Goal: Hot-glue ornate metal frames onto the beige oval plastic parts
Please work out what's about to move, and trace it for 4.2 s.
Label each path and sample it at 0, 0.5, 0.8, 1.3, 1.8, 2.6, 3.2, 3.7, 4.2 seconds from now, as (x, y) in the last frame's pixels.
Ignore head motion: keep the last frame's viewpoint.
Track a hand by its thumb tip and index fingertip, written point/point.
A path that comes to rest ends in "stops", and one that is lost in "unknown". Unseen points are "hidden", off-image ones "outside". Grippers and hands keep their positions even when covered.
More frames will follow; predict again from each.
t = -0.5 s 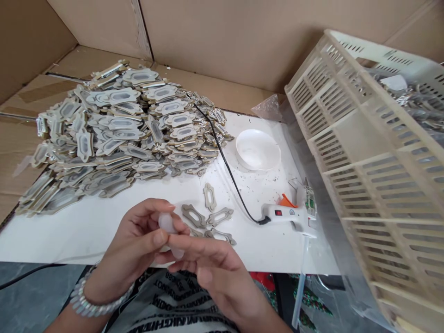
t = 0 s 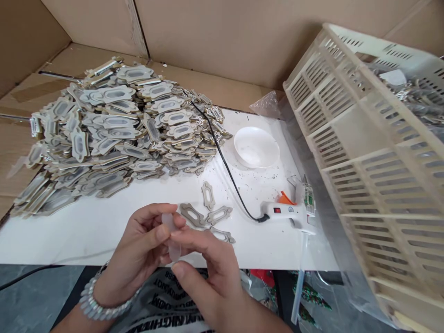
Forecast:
translucent oval plastic piece: (171, 233) (171, 233) (157, 214) (140, 208) (144, 212) (146, 216) stops
thin translucent oval plastic piece: hidden hidden (166, 242) (167, 264) (176, 251) hidden hidden hidden hidden
left hand: (171, 228)/(173, 209) (174, 223)/(171, 206) (162, 210)/(152, 194) (147, 204)/(136, 189) (148, 212)/(137, 193) (151, 218)/(137, 203) (150, 219)/(137, 203) (151, 219)/(138, 203) (156, 215)/(140, 202)
right hand: (172, 273)/(166, 240) (176, 263)/(168, 247) (170, 275)/(158, 252) (152, 266)/(143, 253) (160, 238)/(158, 235) (160, 231)/(152, 235) (154, 242)/(149, 237) (156, 241)/(148, 239) (160, 240)/(151, 241)

